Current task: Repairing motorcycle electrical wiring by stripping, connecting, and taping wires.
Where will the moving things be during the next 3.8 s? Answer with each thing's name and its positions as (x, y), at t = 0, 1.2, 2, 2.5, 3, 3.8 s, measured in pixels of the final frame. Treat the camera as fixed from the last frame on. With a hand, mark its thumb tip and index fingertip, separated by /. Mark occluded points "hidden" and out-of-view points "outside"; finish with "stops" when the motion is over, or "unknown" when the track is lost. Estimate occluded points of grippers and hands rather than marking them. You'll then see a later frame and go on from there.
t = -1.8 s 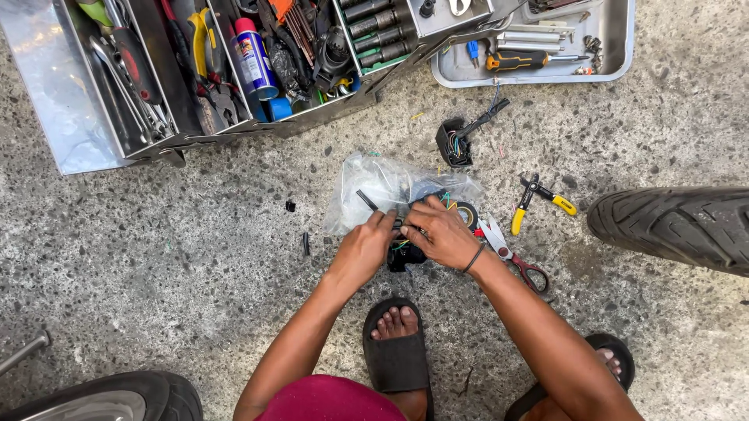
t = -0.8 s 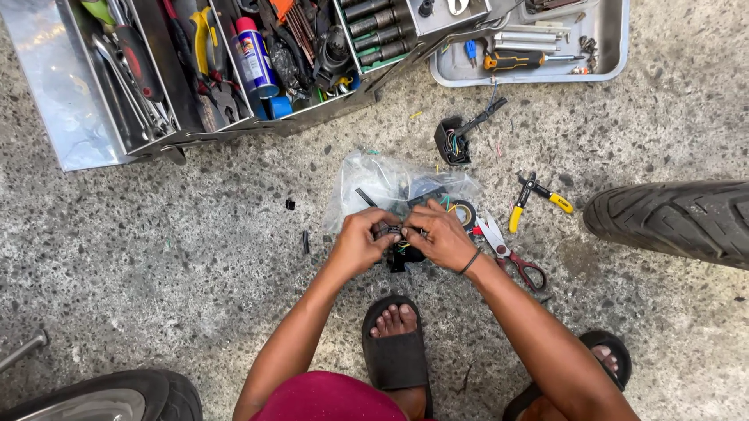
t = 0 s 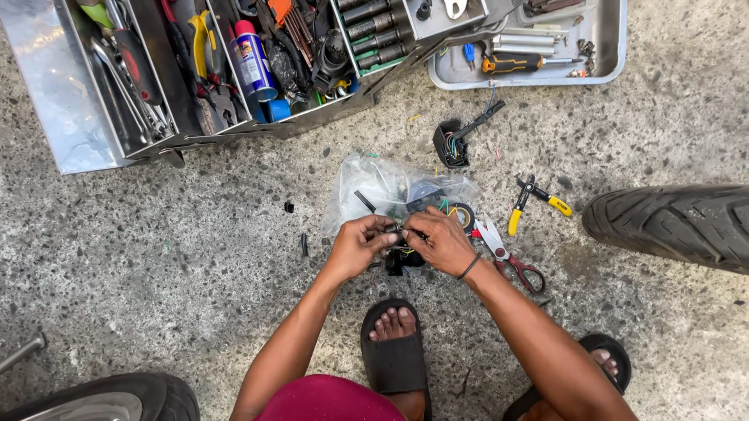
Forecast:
black switch with coloured wiring harness: (400, 246) (405, 250) (398, 216) (428, 212) (414, 218) (402, 225)
left hand: (395, 240)/(395, 224) (401, 248)/(396, 237) (392, 217)/(391, 219) (402, 225)/(403, 220) (389, 224)/(382, 218) (366, 213)/(369, 217)
right hand: (404, 233)/(407, 237) (406, 236)/(410, 237) (397, 220)/(407, 219) (401, 218)/(409, 210) (394, 220)/(400, 215) (434, 191)/(434, 187)

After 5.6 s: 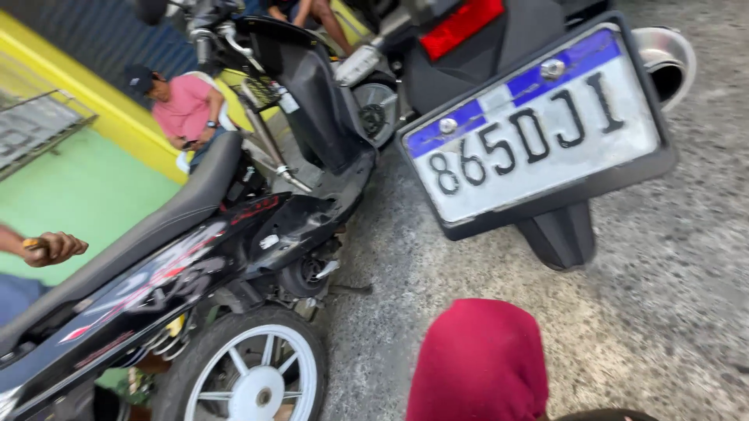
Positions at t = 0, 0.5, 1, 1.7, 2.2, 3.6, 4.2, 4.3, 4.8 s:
left hand: (10, 399)/(33, 396) outside (656, 413)/(668, 410) outside outside outside outside outside outside

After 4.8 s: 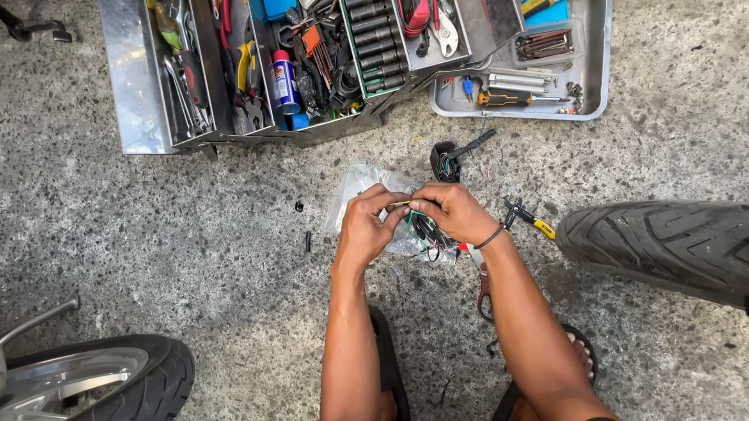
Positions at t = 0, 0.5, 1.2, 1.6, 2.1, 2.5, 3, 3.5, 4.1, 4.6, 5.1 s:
black switch with coloured wiring harness: (421, 223) (415, 217) (412, 224) (414, 233) (414, 233) (414, 233) (414, 233) (414, 233) (414, 233) (414, 233) (397, 216)
roll of black electrical tape: (438, 233) (438, 233) (441, 220) (441, 224) (420, 216) (358, 235) (304, 260) (311, 244) (336, 234) (353, 230) (307, 241)
left hand: (407, 209)/(413, 199) (389, 199)/(391, 197) (378, 207)/(379, 199) (368, 225)/(376, 203) (431, 214)/(427, 199) (403, 210)/(398, 205) (372, 223)/(367, 210) (375, 222)/(373, 221) (386, 213)/(387, 209) (398, 216)/(386, 202) (337, 209)/(339, 212)
right hand: (412, 201)/(408, 206) (427, 189)/(421, 190) (446, 228)/(443, 213) (447, 238)/(448, 228) (435, 226)/(433, 212) (419, 221)/(413, 205) (395, 227)/(390, 210) (398, 220)/(389, 209) (412, 214)/(402, 206) (410, 215)/(404, 201) (365, 224)/(368, 215)

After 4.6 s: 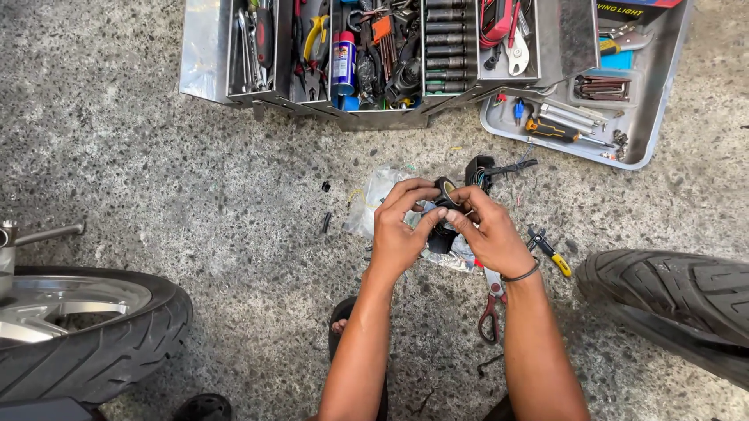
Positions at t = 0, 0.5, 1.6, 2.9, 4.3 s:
black switch with coloured wiring harness: (439, 237) (424, 214) (423, 219) (424, 222) (429, 221)
roll of black electrical tape: (447, 193) (372, 204) (388, 201) (393, 204) (395, 204)
left hand: (443, 207)/(436, 191) (377, 190)/(378, 193) (378, 218)/(385, 218) (384, 216)/(388, 217) (383, 225)/(386, 199)
right hand: (450, 211)/(447, 197) (395, 213)/(398, 205) (397, 213)/(393, 209) (396, 218)/(395, 215) (399, 221)/(396, 220)

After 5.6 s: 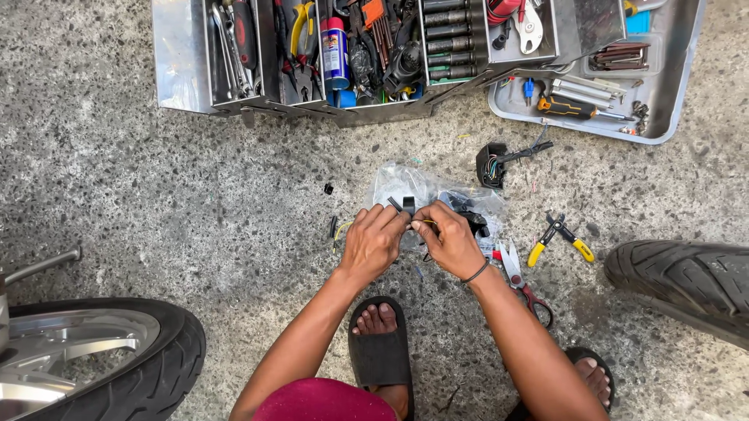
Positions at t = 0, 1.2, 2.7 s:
roll of black electrical tape: (407, 206) (422, 230) (411, 199)
left hand: (403, 227)/(407, 226) (405, 227)/(414, 217) (402, 226)/(400, 202)

